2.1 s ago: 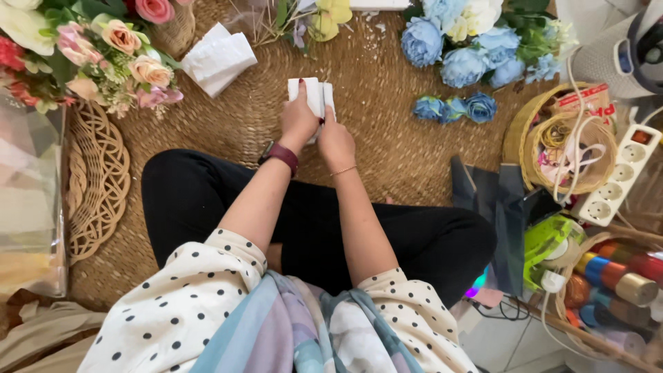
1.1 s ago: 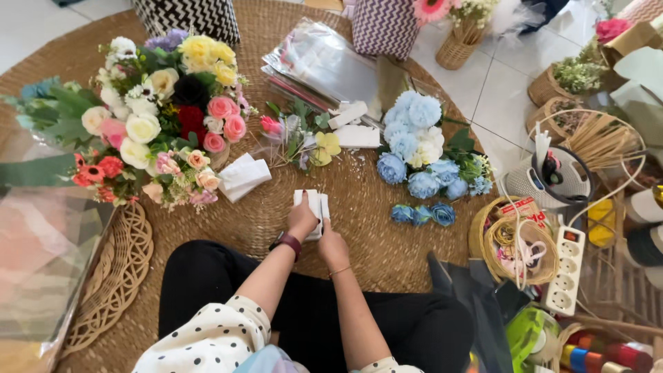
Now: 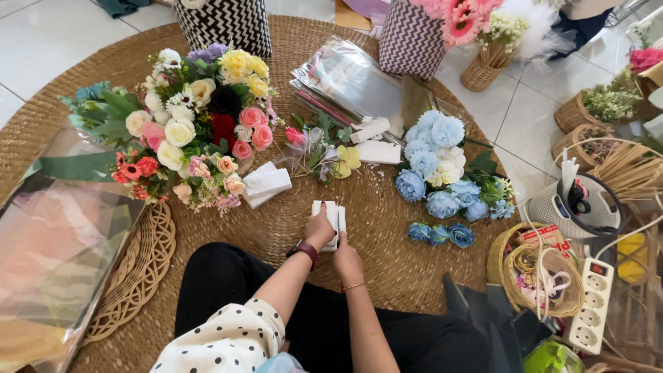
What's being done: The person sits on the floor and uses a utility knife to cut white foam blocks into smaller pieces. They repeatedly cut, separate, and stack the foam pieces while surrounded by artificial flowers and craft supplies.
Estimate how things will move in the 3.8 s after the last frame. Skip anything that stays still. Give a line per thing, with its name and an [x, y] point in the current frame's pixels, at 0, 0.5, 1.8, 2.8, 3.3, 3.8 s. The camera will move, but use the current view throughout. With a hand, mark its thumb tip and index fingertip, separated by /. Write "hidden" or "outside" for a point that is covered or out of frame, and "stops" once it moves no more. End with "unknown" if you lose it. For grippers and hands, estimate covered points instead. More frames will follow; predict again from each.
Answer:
small white foam block: [324, 223] [324, 224] [320, 228] [319, 225] [312, 222] [283, 226]
left hand: [336, 236]/[325, 206] [337, 235]/[326, 205] [340, 234]/[334, 224] [289, 150]/[275, 105] [331, 225]/[299, 207] [316, 232]/[286, 202]
right hand: [343, 259]/[342, 240] [343, 259]/[343, 239] [334, 253]/[339, 237] [333, 251]/[339, 237] [335, 253]/[337, 238] [344, 256]/[345, 239]

